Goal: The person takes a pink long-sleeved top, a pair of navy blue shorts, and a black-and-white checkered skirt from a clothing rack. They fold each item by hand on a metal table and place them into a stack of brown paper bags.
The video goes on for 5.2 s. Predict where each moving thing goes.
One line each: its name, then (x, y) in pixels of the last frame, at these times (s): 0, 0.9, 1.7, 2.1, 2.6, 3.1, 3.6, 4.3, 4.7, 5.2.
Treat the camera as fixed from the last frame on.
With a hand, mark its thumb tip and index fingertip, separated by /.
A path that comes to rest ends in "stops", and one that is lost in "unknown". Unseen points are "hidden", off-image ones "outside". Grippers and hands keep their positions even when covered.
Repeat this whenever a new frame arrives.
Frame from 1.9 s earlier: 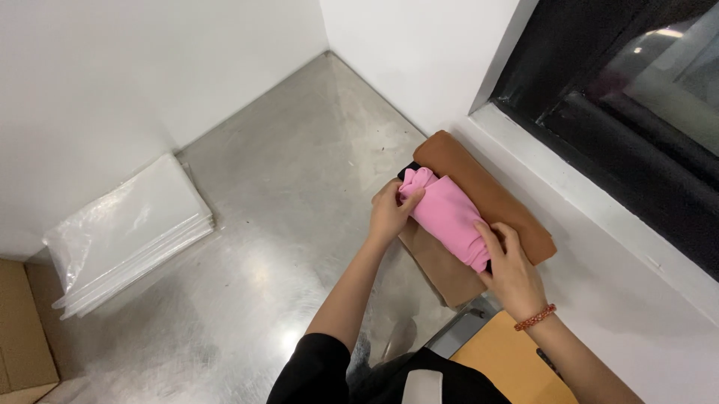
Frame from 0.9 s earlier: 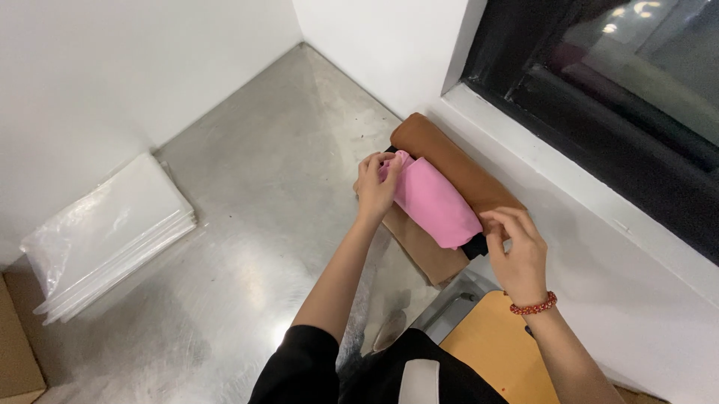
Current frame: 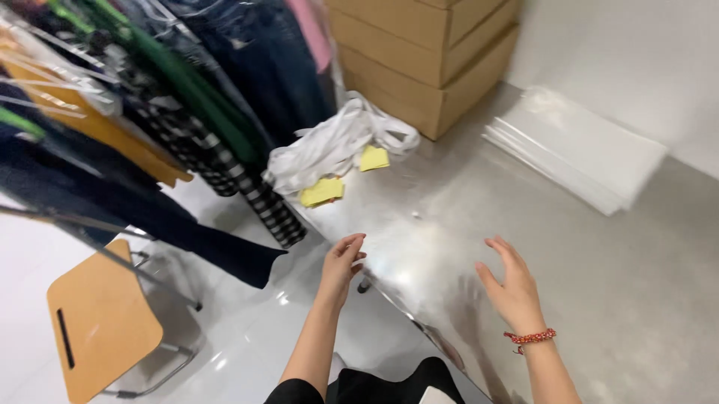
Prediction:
navy pants with white side stripes: (124, 200) (124, 200) (112, 178) (99, 171) (104, 183) (88, 179) (115, 198) (134, 225) (150, 237) (204, 222)
left hand: (360, 238)/(364, 237) (49, 209)/(67, 218) outside outside outside (26, 176)/(9, 159) (17, 187)/outside outside outside (65, 250)/(34, 225)
right hand: (479, 265)/(486, 243) (81, 176)/(72, 166) (20, 151)/(17, 142) (17, 154)/(31, 153) (16, 160)/(16, 149) outside outside outside outside (36, 179)/(32, 167)

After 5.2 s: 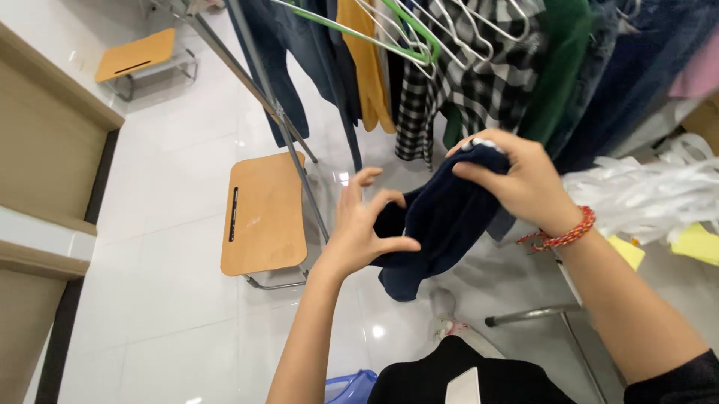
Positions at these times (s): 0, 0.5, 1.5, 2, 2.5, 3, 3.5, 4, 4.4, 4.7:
navy pants with white side stripes: (444, 219) (585, 327) outside outside outside outside outside outside outside outside
left hand: (420, 251)/(399, 204) (457, 267)/(449, 255) outside outside outside outside outside outside outside outside
right hand: (451, 168)/(453, 151) outside outside outside outside unknown

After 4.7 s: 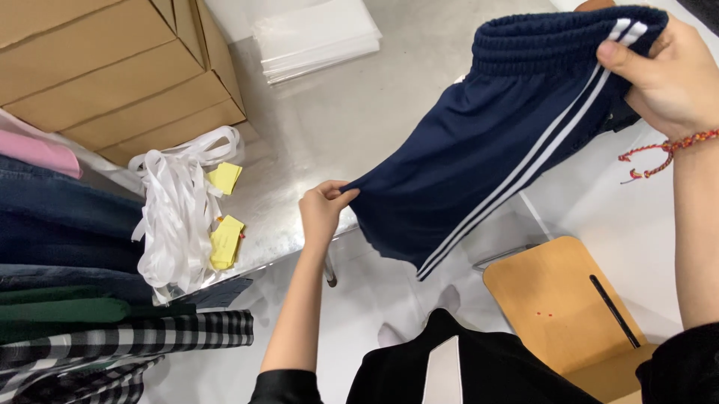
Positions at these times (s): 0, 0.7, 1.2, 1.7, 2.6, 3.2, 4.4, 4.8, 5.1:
navy pants with white side stripes: (494, 140) (447, 95) (443, 70) (432, 74) (434, 66) (441, 80) (444, 93) (447, 90) (446, 86)
left hand: (356, 193)/(353, 189) (333, 127)/(325, 143) (359, 85)/(359, 95) (374, 75)/(372, 86) (415, 75)/(408, 72) (416, 75)/(409, 74) (408, 51)/(402, 74) (401, 52)/(396, 60) (412, 46)/(403, 55)

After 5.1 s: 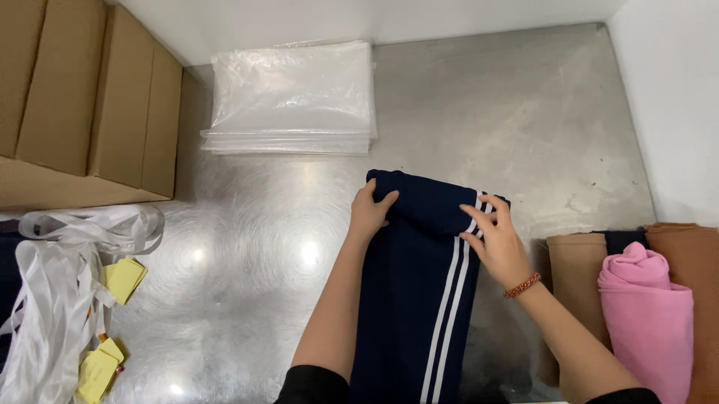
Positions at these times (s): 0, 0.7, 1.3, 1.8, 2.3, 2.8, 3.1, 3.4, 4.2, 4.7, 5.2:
navy pants with white side stripes: (421, 269) (422, 265) (415, 284) (405, 307) (407, 306) (412, 295) (411, 297) (411, 300) (405, 296) (408, 294) (395, 302)
left hand: (397, 190)/(386, 186) (382, 197)/(377, 196) (366, 220)/(362, 223) (365, 233)/(352, 238) (350, 243)/(361, 217) (347, 234)/(351, 238) (333, 242)/(338, 244) (368, 257)/(360, 209) (342, 262)/(350, 229) (350, 247)/(353, 208) (337, 265)/(349, 243)
right hand: (463, 231)/(464, 207) (464, 222)/(471, 186) (466, 233)/(463, 215) (459, 258)/(466, 246) (463, 265)/(461, 226) (481, 231)/(459, 209) (476, 253)/(459, 225) (455, 242)/(447, 202) (441, 250)/(434, 216) (439, 245)/(431, 205) (440, 257)/(413, 235)

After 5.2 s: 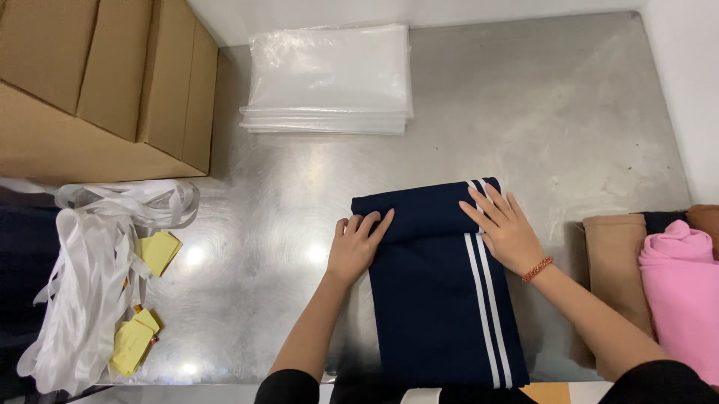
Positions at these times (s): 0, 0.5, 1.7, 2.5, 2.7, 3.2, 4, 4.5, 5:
navy pants with white side stripes: (438, 269) (439, 267) (440, 274) (443, 291) (442, 283) (434, 275) (435, 262) (447, 259) (442, 268)
left hand: (378, 234)/(393, 212) (383, 234)/(378, 186) (386, 239)/(379, 198) (404, 256)/(381, 242) (421, 259)/(422, 204) (405, 229)/(421, 193) (407, 222)/(420, 183) (420, 229)/(421, 185) (391, 249)/(376, 190)
right hand: (481, 228)/(458, 204) (473, 233)/(458, 181) (467, 235)/(458, 196) (498, 246)/(522, 211) (496, 283)/(504, 285) (500, 295)/(504, 300) (477, 232)/(489, 225) (515, 177)/(520, 170) (455, 230)/(451, 183)

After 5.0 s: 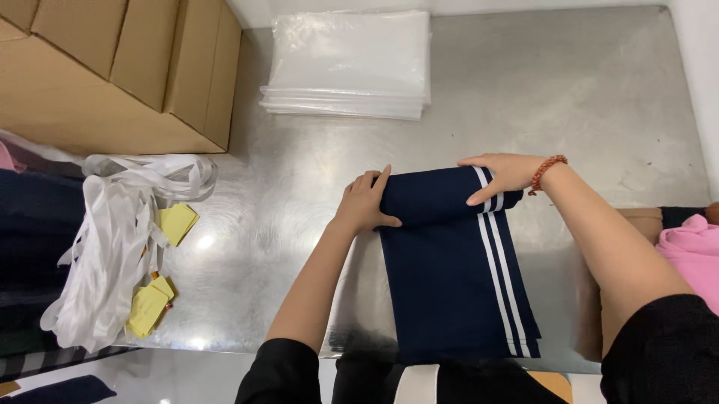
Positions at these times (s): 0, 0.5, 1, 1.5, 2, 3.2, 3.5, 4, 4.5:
navy pants with white side stripes: (449, 247) (438, 247) (442, 264) (437, 253) (421, 256) (415, 260) (350, 263) (206, 277) (175, 282)
left hand: (399, 226)/(388, 168) (384, 204)/(394, 186) (407, 244)/(388, 230) (396, 242)/(400, 197) (400, 276)/(385, 243) (411, 288)/(387, 259) (352, 291)/(319, 270) (225, 314)/(179, 293) (211, 323)/(146, 304)
right hand: (464, 208)/(463, 164) (467, 224)/(478, 179) (472, 238)/(475, 201) (460, 246)/(468, 199) (443, 275)/(459, 242) (449, 272)/(443, 240) (384, 272)/(368, 235) (237, 276)/(207, 248) (210, 267)/(165, 249)

